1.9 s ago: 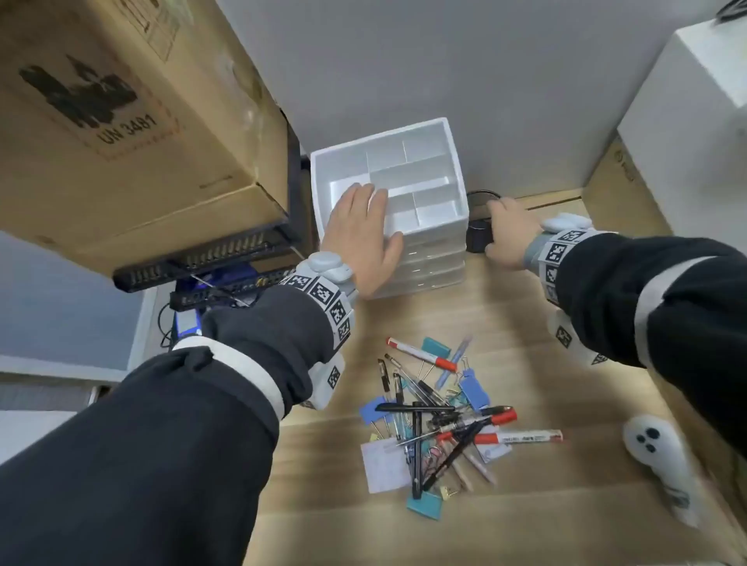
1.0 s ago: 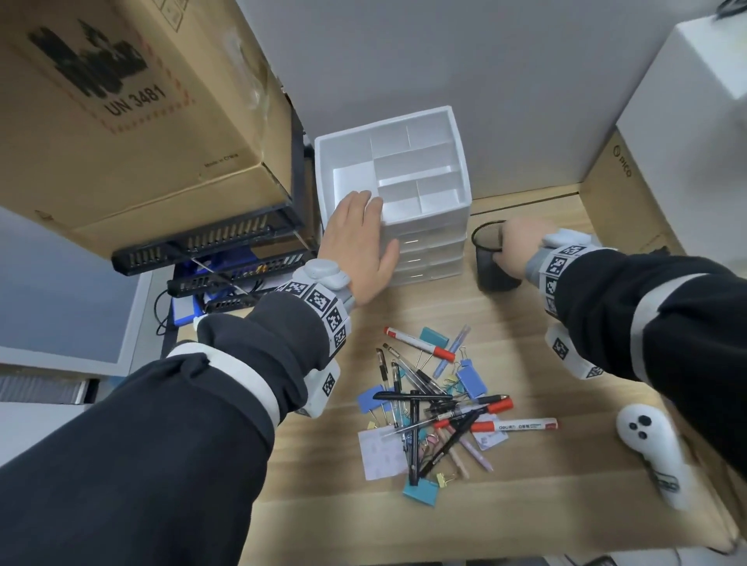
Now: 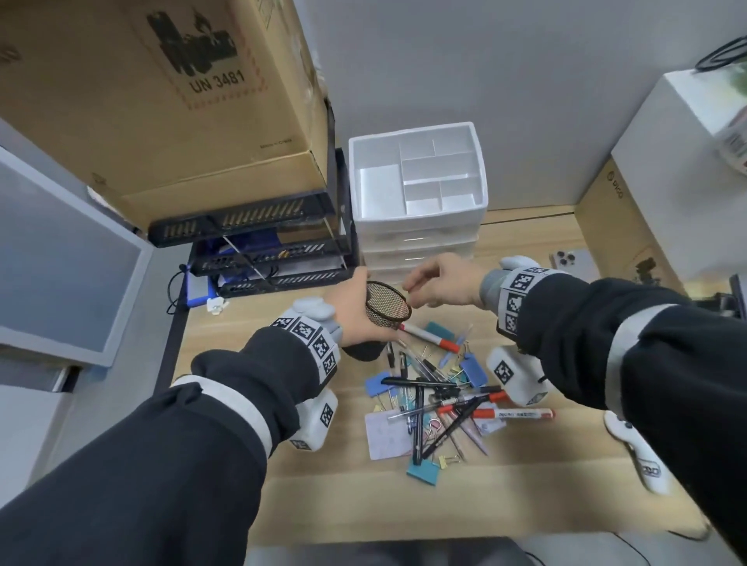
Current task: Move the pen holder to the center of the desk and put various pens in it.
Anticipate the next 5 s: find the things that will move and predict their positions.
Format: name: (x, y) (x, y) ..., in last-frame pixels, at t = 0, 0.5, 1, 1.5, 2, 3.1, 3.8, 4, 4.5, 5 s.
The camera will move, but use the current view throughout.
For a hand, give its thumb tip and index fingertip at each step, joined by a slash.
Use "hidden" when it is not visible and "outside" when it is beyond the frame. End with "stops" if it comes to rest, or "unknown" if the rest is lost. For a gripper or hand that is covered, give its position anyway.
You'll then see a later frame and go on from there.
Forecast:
black mesh pen holder: (383, 313) (368, 341) (348, 353) (347, 352) (350, 351) stops
white marker with red cap: (428, 337) (428, 337) (405, 333) (401, 339) (400, 353) (363, 302) (364, 310) (361, 333) (368, 342) (368, 342)
left hand: (406, 338)/(373, 279) (380, 366)/(360, 312) (359, 382)/(340, 327) (356, 381)/(340, 326) (359, 380)/(342, 324) (368, 382)/(351, 327) stops
right hand: (409, 303)/(405, 295) (435, 365)/(434, 332) (418, 340)/(419, 326) (415, 341)/(421, 338) (417, 366)/(424, 365) (358, 320)/(363, 316) (348, 318)/(356, 325) (352, 328)/(359, 317) (429, 412)/(414, 369) (432, 396)/(426, 387)

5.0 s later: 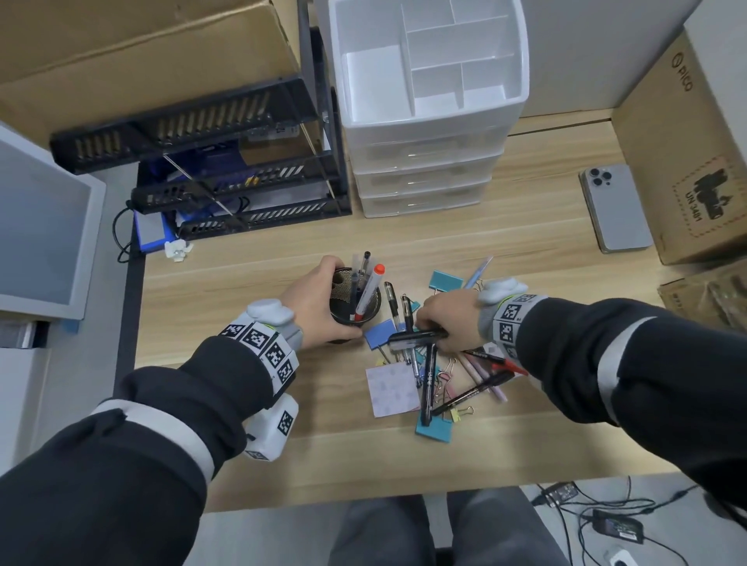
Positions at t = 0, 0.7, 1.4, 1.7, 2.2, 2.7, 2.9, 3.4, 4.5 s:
black mesh pen holder: (353, 301) (353, 301) (355, 302) (356, 300) (360, 297) (364, 298) (365, 297) (364, 297) (368, 289)
bunch of black and red pens: (420, 337) (427, 293) (453, 335) (449, 316) (376, 222) (384, 215) (396, 204) (373, 275) (381, 243)
left hand: (365, 335)/(345, 273) (365, 335)/(345, 273) (367, 336)/(347, 273) (368, 335)/(347, 271) (373, 332)/(353, 270) (378, 332)/(353, 273) (380, 330)/(353, 271) (379, 329)/(353, 275) (385, 320)/(358, 266)
right hand: (444, 345)/(436, 335) (437, 300)/(442, 306) (472, 350)/(475, 337) (457, 329)/(458, 322) (359, 236)/(375, 232) (368, 222)/(385, 244) (380, 195)/(392, 229) (379, 242)/(385, 245) (517, 365)/(511, 349)

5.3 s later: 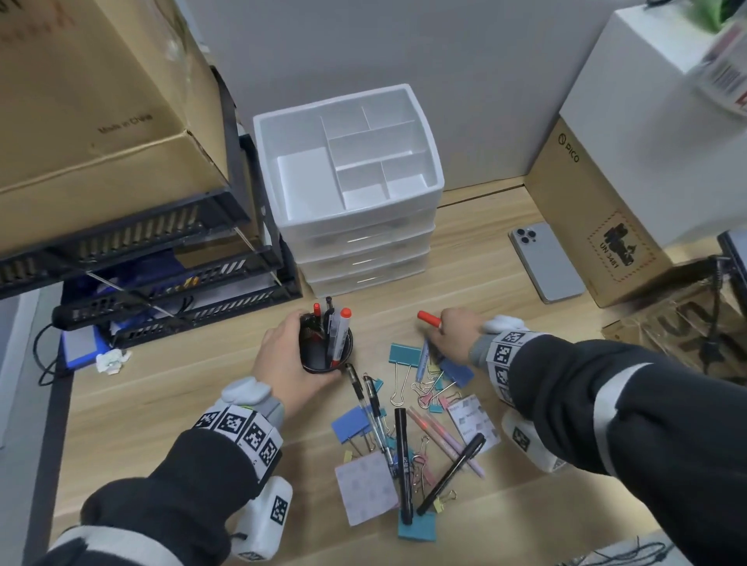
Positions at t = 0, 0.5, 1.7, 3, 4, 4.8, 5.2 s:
white marker with red cap: (433, 320) (433, 307) (335, 347) stops
light blue pen: (424, 359) (440, 362) hidden hidden hidden hidden hidden
bunch of black and pink pens: (452, 470) (452, 470) (452, 470) (448, 461) (408, 416) (409, 448) (368, 313)
right hand: (423, 326)/(443, 338) (424, 320)/(438, 330) (422, 379)/(428, 346) (420, 420)/(436, 412) (429, 431)/(436, 427) (383, 423)/(400, 420) (363, 296)/(369, 302)

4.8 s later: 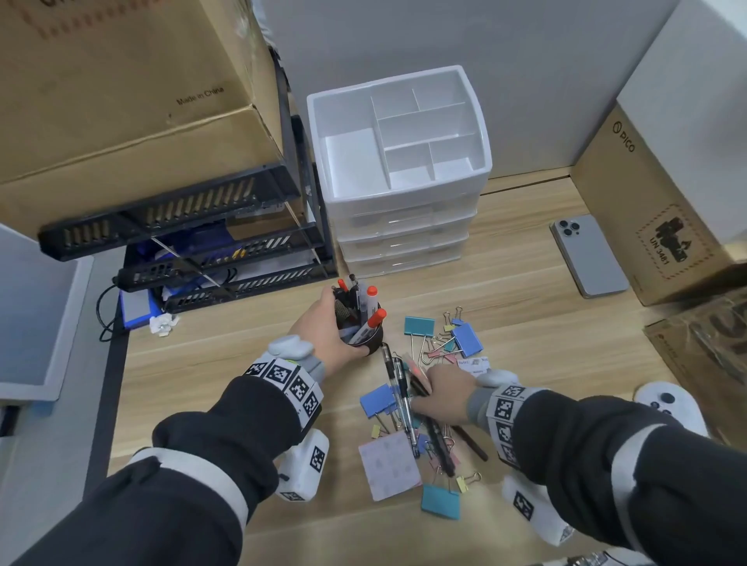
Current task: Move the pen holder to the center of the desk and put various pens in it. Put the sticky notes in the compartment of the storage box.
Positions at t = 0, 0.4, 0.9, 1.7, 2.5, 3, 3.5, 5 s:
black mesh pen holder: (358, 323) (361, 324) (361, 323) (359, 323) (360, 324) (365, 322) (376, 324) (494, 226)
bunch of black and pink pens: (437, 427) (406, 293) (367, 306) (353, 307) (353, 307) hidden hidden hidden
pair of clear pens with black caps: (400, 392) (400, 392) (400, 392) (402, 391) (414, 261) (366, 287) hidden hidden
left hand: (376, 343)/(346, 302) (382, 344)/(358, 299) (384, 344)/(368, 298) (368, 344)/(349, 296) (374, 344)/(356, 294) (379, 339)/(366, 293) (392, 347)/(382, 296) (409, 269)/(414, 234)
right hand: (412, 402)/(429, 400) (402, 275)/(408, 281) (357, 297)/(370, 273) (397, 384)/(418, 384) (404, 274)/(410, 280) (361, 291)/(374, 261) (363, 281)/(372, 266) (485, 239)/(506, 212)

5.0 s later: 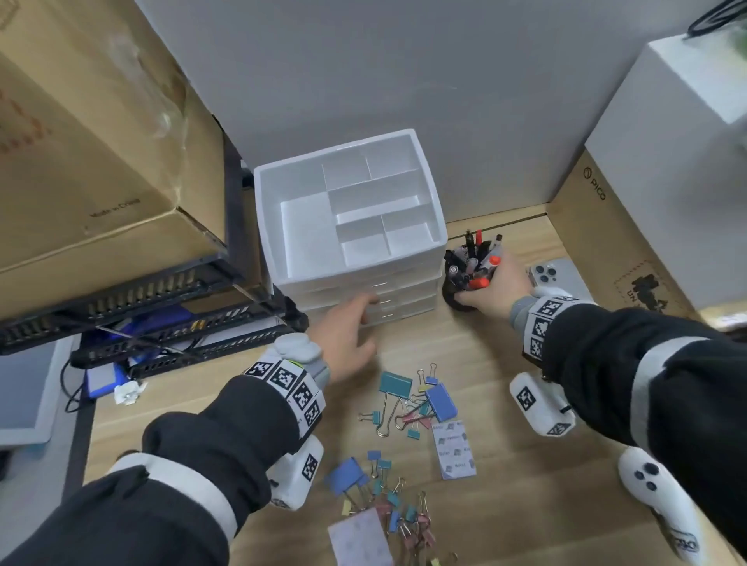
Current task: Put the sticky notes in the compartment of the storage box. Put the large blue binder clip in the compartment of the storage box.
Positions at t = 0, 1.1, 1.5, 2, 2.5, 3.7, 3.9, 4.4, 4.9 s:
black mesh pen holder: (465, 282) (462, 265) stops
lilac sticky note pad: (360, 541) (360, 541) (369, 548) (373, 546) (366, 451) (294, 230) (295, 228) (300, 220) (300, 220)
small patterned sticky note pad: (454, 449) (452, 442) (443, 439) (429, 440) (397, 427) (321, 229) (319, 225) (323, 213) (326, 198)
left hand: (373, 338)/(378, 298) (334, 510)/(324, 497) outside/(342, 528) (343, 531)/(351, 535) (349, 439)/(365, 426) (290, 321)/(294, 282) (295, 320)/(298, 288) (299, 347)/(300, 289) (313, 425)/(316, 385)
right hand: (455, 297)/(478, 264) (448, 483)/(463, 439) (453, 489)/(460, 440) (427, 460)/(430, 453) (392, 444)/(383, 418) (307, 204)/(295, 179) (328, 237)/(315, 237) (317, 241)/(302, 222) (395, 347)/(384, 330)

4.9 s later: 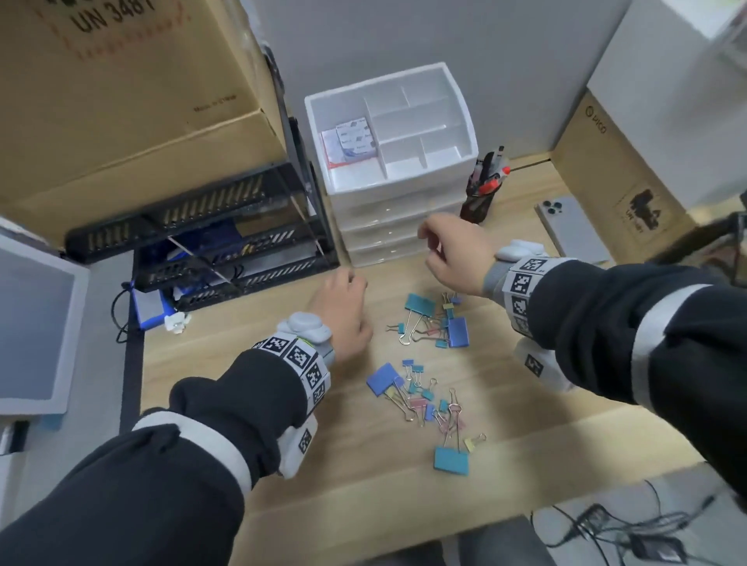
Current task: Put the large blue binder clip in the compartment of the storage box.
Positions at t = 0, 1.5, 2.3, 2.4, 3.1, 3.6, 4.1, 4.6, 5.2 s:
large blue binder clip: (383, 379) (383, 348) (355, 344) (354, 342) (361, 401) (350, 394) (342, 386) (353, 342) (374, 250)
large blue binder clip: (458, 333) (403, 378) (375, 385) (374, 384) (374, 394) (364, 386) (353, 375) (372, 351) (417, 260)
large teal binder clip: (451, 461) (451, 461) (454, 470) (451, 467) (444, 453) (435, 344) (417, 313) (442, 304) (457, 173)
large teal binder clip: (420, 306) (420, 306) (420, 306) (420, 306) (420, 306) (420, 306) (412, 319) (436, 300) (451, 183)
left hand: (361, 325)/(361, 295) (392, 344)/(393, 362) (364, 340)/(371, 354) (362, 339)/(368, 351) (371, 342)/(375, 363) (364, 336)/(365, 352) (351, 330)/(354, 348) (357, 312)/(362, 328) (394, 224)/(380, 238)
right hand: (433, 252)/(422, 240) (398, 395)/(393, 359) (457, 436)/(442, 430) (453, 432)/(441, 426) (453, 417)/(448, 415) (408, 309)/(414, 311) (437, 314)/(407, 304) (443, 319)/(433, 299) (449, 188)/(460, 163)

